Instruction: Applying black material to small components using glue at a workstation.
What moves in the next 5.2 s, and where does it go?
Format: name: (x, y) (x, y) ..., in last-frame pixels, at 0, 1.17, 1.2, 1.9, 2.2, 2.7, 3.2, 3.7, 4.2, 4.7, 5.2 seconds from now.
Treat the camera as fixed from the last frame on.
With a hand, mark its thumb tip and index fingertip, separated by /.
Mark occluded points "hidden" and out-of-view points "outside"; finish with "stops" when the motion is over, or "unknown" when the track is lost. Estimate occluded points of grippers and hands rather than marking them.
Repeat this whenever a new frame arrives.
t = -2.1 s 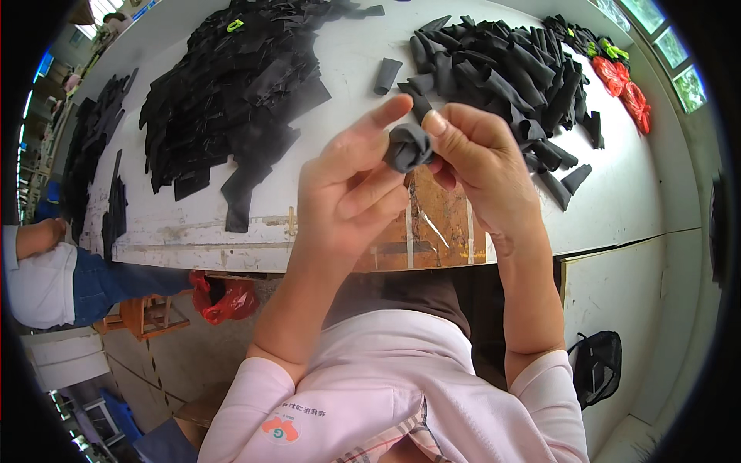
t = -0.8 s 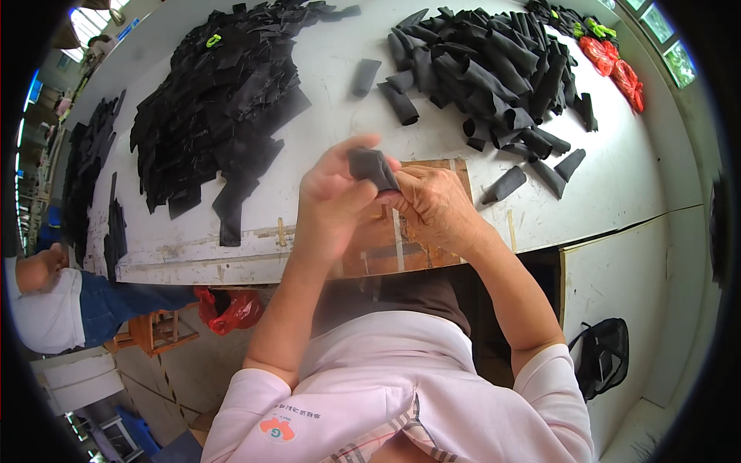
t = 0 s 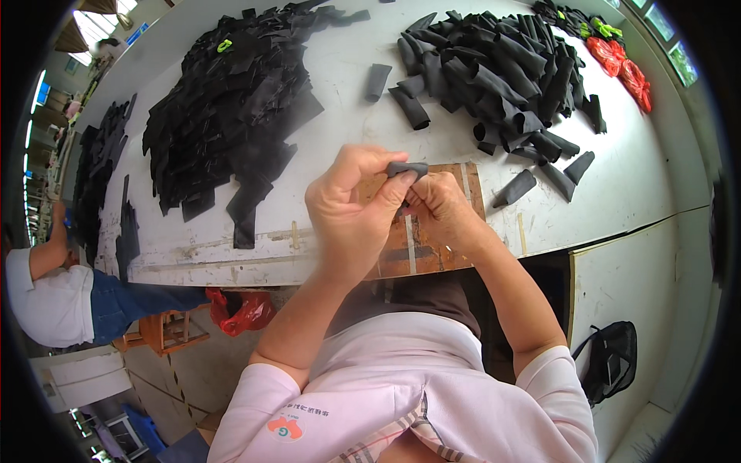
black fabric sleeve piece: (406, 171) (384, 173) (385, 173) (408, 177) (406, 182) hidden hidden hidden hidden hidden hidden
black fabric sleeve piece: hidden hidden hidden hidden hidden (280, 152) (313, 177) (314, 181) (348, 223) (363, 211) (359, 228)
left hand: (406, 178)/(404, 158) (337, 165)/(348, 157) (342, 163)/(353, 155) (392, 165)/(400, 160) (389, 172)/(392, 170) (289, 162)/(263, 152) (300, 176)/(293, 173) (302, 174)/(296, 177) (340, 207)/(338, 208) (337, 259)/(332, 243) (321, 248)/(328, 247)
right hand: (397, 204)/(392, 190) (399, 207)/(416, 201) (399, 205)/(416, 201) (410, 200)/(420, 202) (402, 204)/(415, 210) (524, 51)/(482, 58) (385, 243)/(384, 263) (357, 249)/(364, 262) (332, 232)/(330, 227) (351, 216)/(351, 222) (355, 225)/(353, 229)

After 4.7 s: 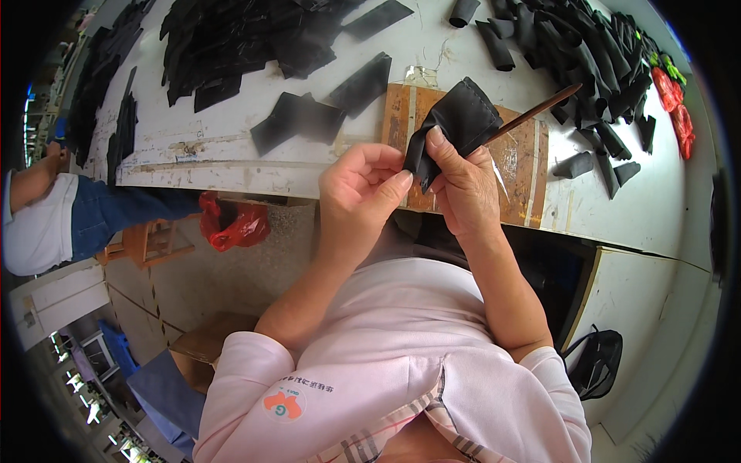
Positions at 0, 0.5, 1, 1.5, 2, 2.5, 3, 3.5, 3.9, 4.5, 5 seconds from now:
black fabric sleeve piece: (454, 127) (442, 146) (440, 144) (440, 147) (455, 154) (432, 166) (472, 238) (520, 162) (558, 95) (527, 96) (526, 109)
left hand: (406, 176)/(403, 155) (388, 158)/(395, 160) (394, 164)/(400, 151) (386, 164)/(401, 159) (418, 181)/(415, 172) (423, 200)/(426, 174) (451, 263)/(478, 225) (509, 166)/(505, 147) (560, 33)/(624, 30) (517, 101)/(523, 84) (538, 130)/(536, 117)
right hand: (437, 129)/(431, 137) (442, 141)/(431, 146) (444, 141)/(435, 145) (435, 151)/(430, 152) (431, 206)/(455, 178) (440, 188)/(442, 185) (493, 228)/(477, 224) (539, 160)/(537, 170) (593, 64)/(566, 97) (526, 129)/(528, 100) (501, 142)/(511, 134)

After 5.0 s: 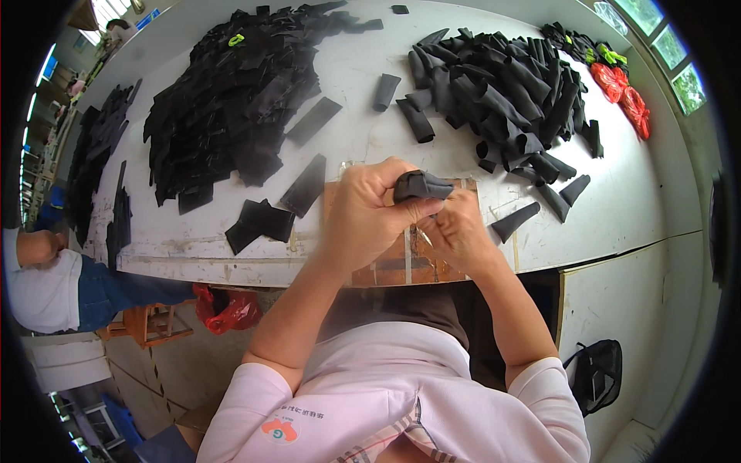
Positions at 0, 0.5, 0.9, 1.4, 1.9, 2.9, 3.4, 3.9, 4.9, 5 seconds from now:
black fabric sleeve piece: (421, 186) (424, 188) (427, 191) (397, 195) hidden hidden hidden hidden hidden hidden
black fabric sleeve piece: (304, 185) (304, 185) (304, 185) (304, 185) (307, 174) (369, 291) (358, 230) (367, 217) (398, 245) (397, 253)
left hand: (432, 203)/(429, 192) (437, 201)/(425, 198) (428, 191)/(424, 178) (365, 179)/(377, 167) (299, 179)/(290, 174) (343, 275)/(345, 267) (355, 271)/(355, 267) (354, 267)/(353, 239) (382, 254)/(388, 244) (385, 253)/(387, 247)
right hand: (406, 221)/(417, 210) (406, 218)/(407, 221) (404, 216)/(408, 214) (404, 221)/(413, 218) (478, 127)/(454, 143) (361, 276)/(371, 269) (360, 281)/(370, 261) (370, 258)/(373, 259) (404, 257)/(412, 261) (404, 260)/(410, 267)

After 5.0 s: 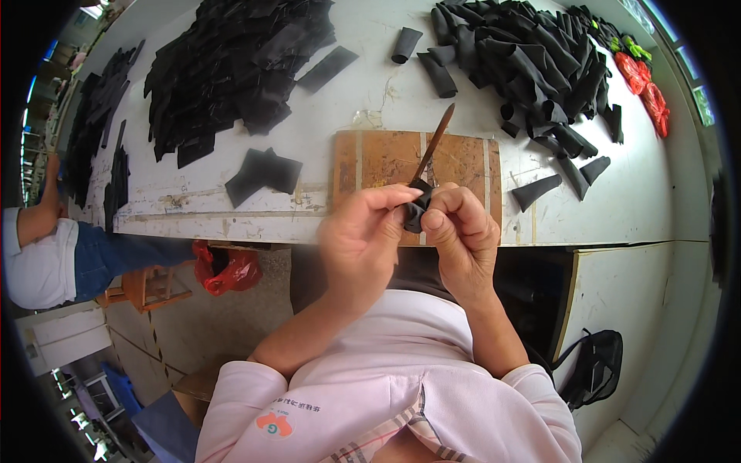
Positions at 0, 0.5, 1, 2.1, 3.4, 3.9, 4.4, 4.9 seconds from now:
black fabric sleeve piece: (417, 206) (430, 246) (439, 122) (456, 133) (441, 145) (425, 142) (450, 150) (412, 141)
left hand: (403, 205)/(406, 198) (405, 220)/(473, 149) (408, 114)/(416, 95) (421, 130)/(426, 106) (419, 150)/(415, 147) (427, 135)/(423, 114) (456, 156)/(452, 153) (373, 121)/(386, 113)
right hand: (424, 215)/(430, 223) (475, 192)/(466, 214) (454, 100)/(447, 127) (454, 108)/(441, 132) (421, 175)/(426, 169) (419, 171)/(431, 169) (424, 183)/(431, 181) (417, 178)/(445, 174)

